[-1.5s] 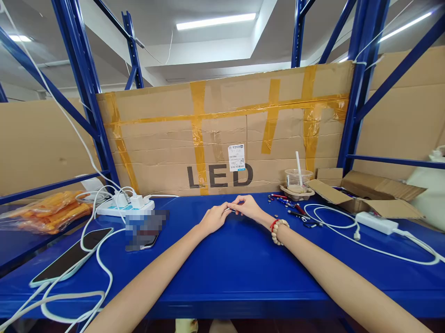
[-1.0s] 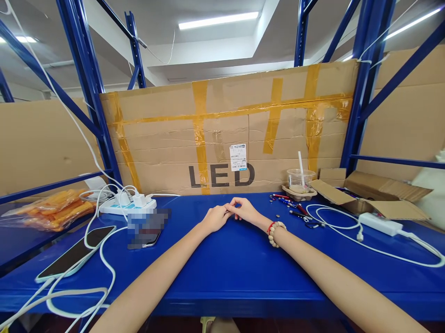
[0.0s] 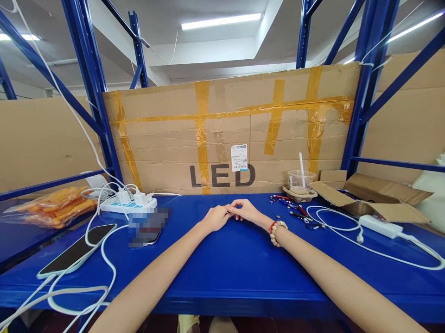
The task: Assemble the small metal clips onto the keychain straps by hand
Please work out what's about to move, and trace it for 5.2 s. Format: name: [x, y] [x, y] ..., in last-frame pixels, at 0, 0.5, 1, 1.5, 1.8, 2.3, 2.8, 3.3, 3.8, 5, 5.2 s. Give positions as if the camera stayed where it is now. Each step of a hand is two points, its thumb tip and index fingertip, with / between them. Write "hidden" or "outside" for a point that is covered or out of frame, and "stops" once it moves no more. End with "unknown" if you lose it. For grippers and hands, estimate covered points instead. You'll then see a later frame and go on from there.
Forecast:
left hand: [234, 211]/[235, 216] [234, 211]/[235, 216] [234, 211]/[235, 216] [235, 211]/[235, 217] [234, 212]/[235, 217] [234, 210]/[235, 216] [229, 210]/[230, 211] [230, 208]/[228, 210] [231, 207]/[229, 208] [230, 204]/[230, 205] [230, 204]/[232, 204]
right hand: [226, 209]/[230, 211] [226, 209]/[230, 212] [226, 208]/[230, 212] [226, 209]/[230, 212] [226, 209]/[230, 212] [226, 209]/[229, 212] [226, 209]/[227, 211] [228, 205]/[228, 207] [230, 200]/[229, 202] stops

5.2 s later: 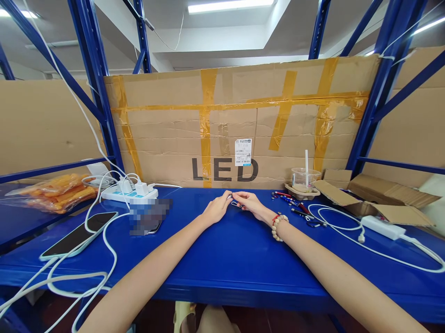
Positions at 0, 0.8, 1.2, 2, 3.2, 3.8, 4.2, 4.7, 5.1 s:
left hand: [232, 198]/[233, 198] [234, 200]/[237, 201] [234, 201]/[236, 206] [235, 202]/[236, 207] [232, 199]/[234, 200] [232, 198]/[234, 198] [231, 198]/[234, 196] [232, 199]/[234, 202] [234, 204]/[235, 204]
right hand: [232, 195]/[231, 196] [234, 200]/[235, 201] [235, 200]/[236, 201] [236, 202]/[238, 203] [233, 198]/[232, 198] [235, 193]/[232, 193] [234, 196]/[232, 198] [234, 200]/[233, 199] [236, 202]/[236, 203]

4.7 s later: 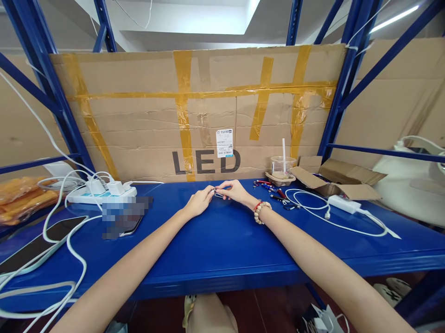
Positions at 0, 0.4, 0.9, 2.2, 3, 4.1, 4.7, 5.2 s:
right hand: [216, 192]/[215, 191] [217, 194]/[218, 194] [216, 194]/[219, 195] [216, 191]/[219, 196] stops

